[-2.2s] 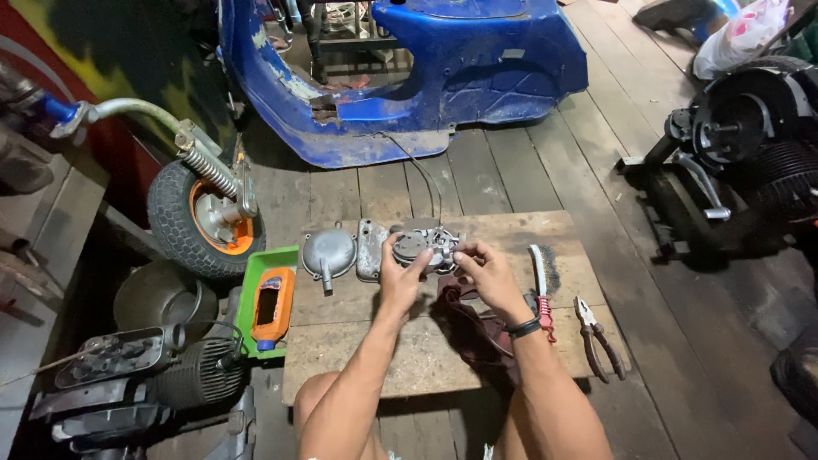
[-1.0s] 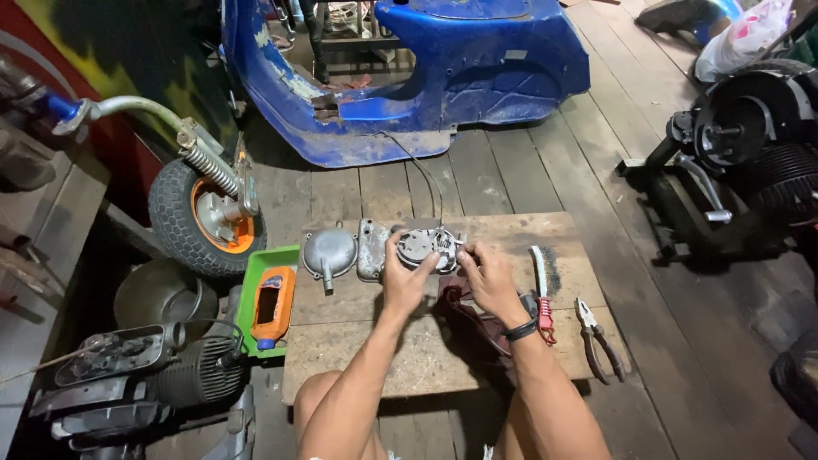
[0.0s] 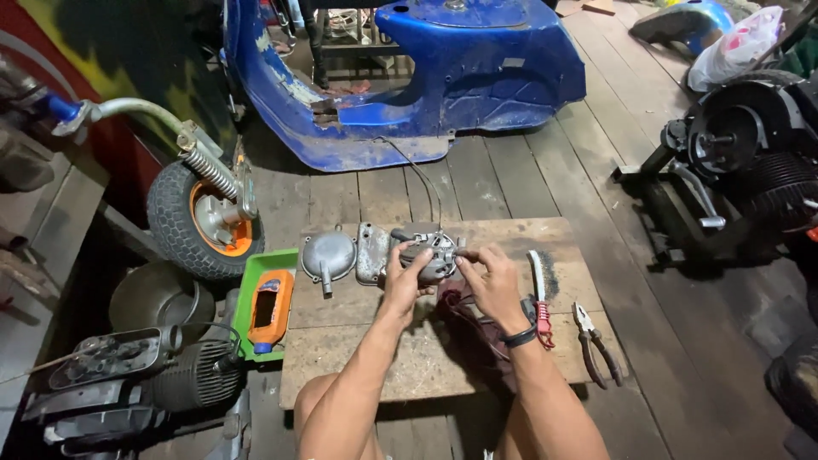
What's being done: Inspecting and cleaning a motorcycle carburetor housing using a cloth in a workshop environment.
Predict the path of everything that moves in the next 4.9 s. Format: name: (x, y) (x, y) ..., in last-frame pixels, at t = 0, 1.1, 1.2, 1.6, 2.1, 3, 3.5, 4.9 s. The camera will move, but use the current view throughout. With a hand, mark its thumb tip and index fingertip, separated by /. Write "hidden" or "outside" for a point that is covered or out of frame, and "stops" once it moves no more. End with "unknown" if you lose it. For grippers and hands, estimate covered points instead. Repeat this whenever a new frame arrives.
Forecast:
left hand: (430, 250)/(415, 242) (444, 266)/(420, 233) (446, 270)/(435, 250) (441, 263)/(410, 229) (435, 255)/(418, 241) (441, 265)/(414, 229) (432, 259)/(407, 231) (443, 271)/(419, 233)
right hand: (459, 259)/(459, 254) (467, 255)/(471, 267) (464, 262)/(473, 267) (463, 260)/(462, 258) (462, 262)/(461, 256) (460, 264)/(462, 266) (459, 259)/(457, 256) (466, 262)/(462, 265)

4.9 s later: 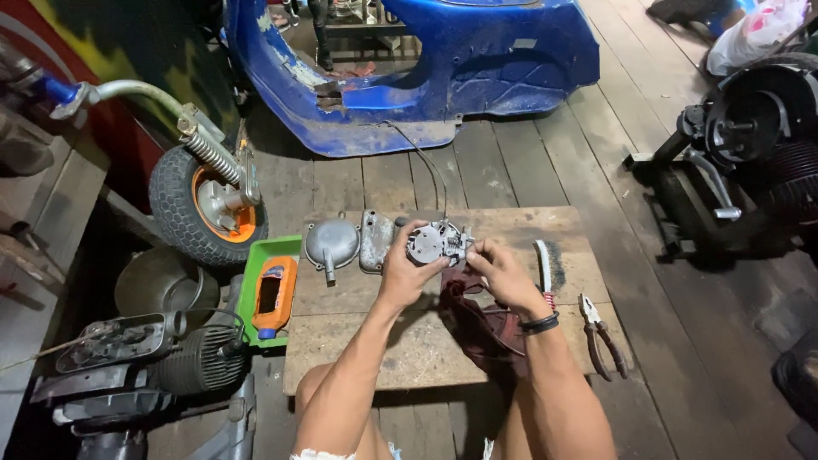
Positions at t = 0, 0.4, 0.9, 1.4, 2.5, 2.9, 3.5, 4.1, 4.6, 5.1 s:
round metal disc assembly: (427, 244) (417, 239) (407, 242) (411, 247) (424, 248) (451, 255) (452, 263) (448, 270) (441, 265) (444, 287)
left hand: (448, 261)/(424, 221) (442, 251)/(412, 219) (434, 244)/(400, 217) (437, 254)/(407, 225) (428, 237)/(407, 232) (474, 269)/(438, 237) (465, 280)/(448, 244) (458, 290)/(447, 250) (464, 281)/(433, 245) (465, 302)/(445, 266)
right hand: (471, 252)/(468, 255) (458, 250)/(459, 249) (453, 245)/(449, 247) (453, 254)/(452, 256) (446, 240)/(446, 229) (487, 232)/(466, 221) (479, 234)/(471, 234) (467, 239)/(461, 243) (467, 237)/(449, 241) (470, 248)/(453, 251)

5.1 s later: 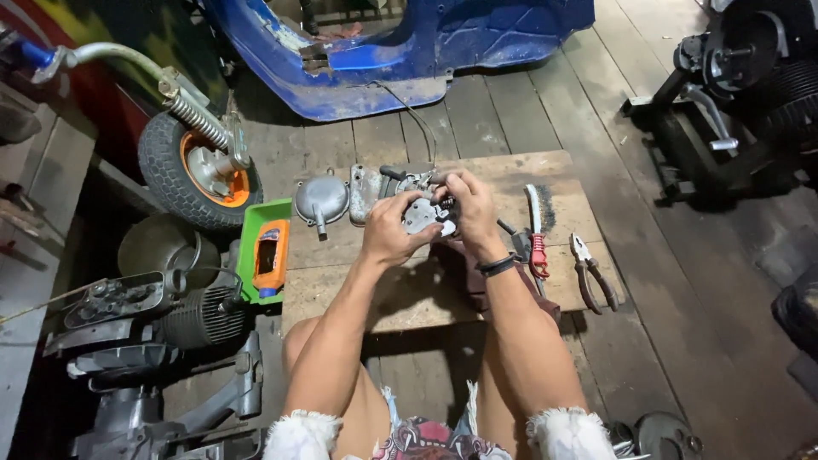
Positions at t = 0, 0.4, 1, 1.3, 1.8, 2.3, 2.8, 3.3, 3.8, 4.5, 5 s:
left hand: (445, 230)/(425, 197) (443, 230)/(425, 198) (449, 239)/(429, 203) (448, 245)/(430, 209) (449, 233)/(435, 192) (449, 230)/(429, 194) (447, 239)/(438, 191) (450, 237)/(432, 192) (452, 238)/(422, 197) (449, 235)/(430, 198) (447, 242)/(441, 192)
right hand: (444, 172)/(430, 179) (445, 174)/(440, 194) (449, 168)/(447, 192) (435, 180)/(445, 196) (452, 173)/(458, 194) (462, 166)/(457, 189) (458, 169)/(459, 191) (463, 172)/(465, 194) (455, 178)/(456, 196) (467, 176)/(470, 197) (462, 177)/(465, 198)

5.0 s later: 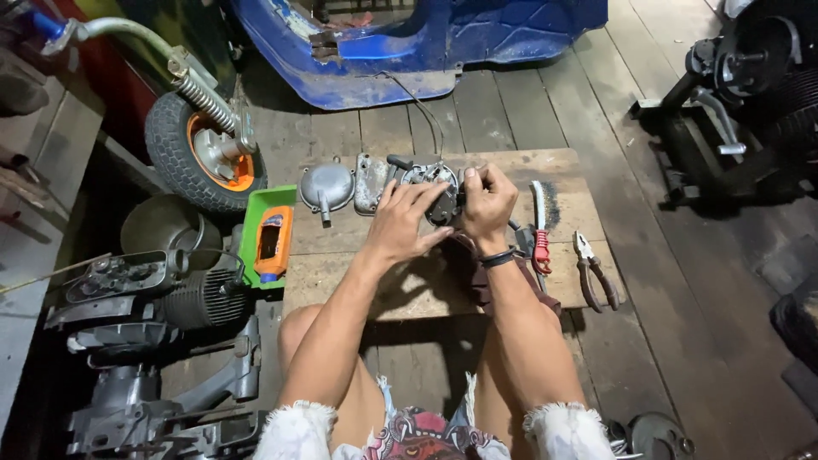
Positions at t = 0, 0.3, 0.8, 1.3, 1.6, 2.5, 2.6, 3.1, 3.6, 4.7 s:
left hand: (453, 233)/(449, 182) (452, 223)/(435, 191) (450, 225)/(441, 189) (448, 224)/(437, 189) (448, 232)/(446, 189) (451, 225)/(433, 193) (452, 224)/(434, 192) (448, 222)/(428, 197) (445, 229)/(433, 192) (451, 223)/(428, 202)

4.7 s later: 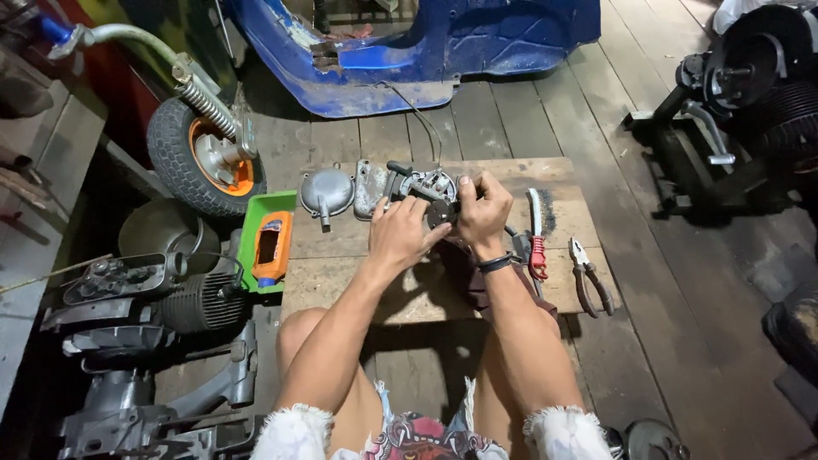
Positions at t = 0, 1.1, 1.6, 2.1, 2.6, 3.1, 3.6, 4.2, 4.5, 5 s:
left hand: (451, 228)/(428, 207) (456, 238)/(441, 192) (448, 236)/(435, 201) (450, 233)/(440, 196) (450, 231)/(434, 200) (447, 229)/(429, 204) stops

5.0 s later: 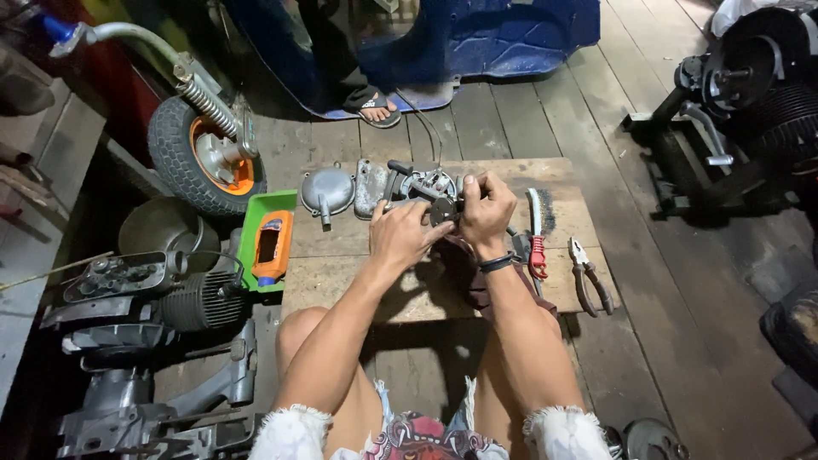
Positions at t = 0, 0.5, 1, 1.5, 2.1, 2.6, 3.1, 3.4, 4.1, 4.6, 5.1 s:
left hand: (452, 224)/(431, 206) (444, 241)/(445, 199) (454, 237)/(443, 202) (457, 232)/(435, 208) (447, 245)/(442, 202) (454, 237)/(426, 222) (453, 232)/(447, 197) (454, 235)/(442, 199) (453, 236)/(440, 199) (453, 231)/(436, 201) (458, 230)/(437, 196)

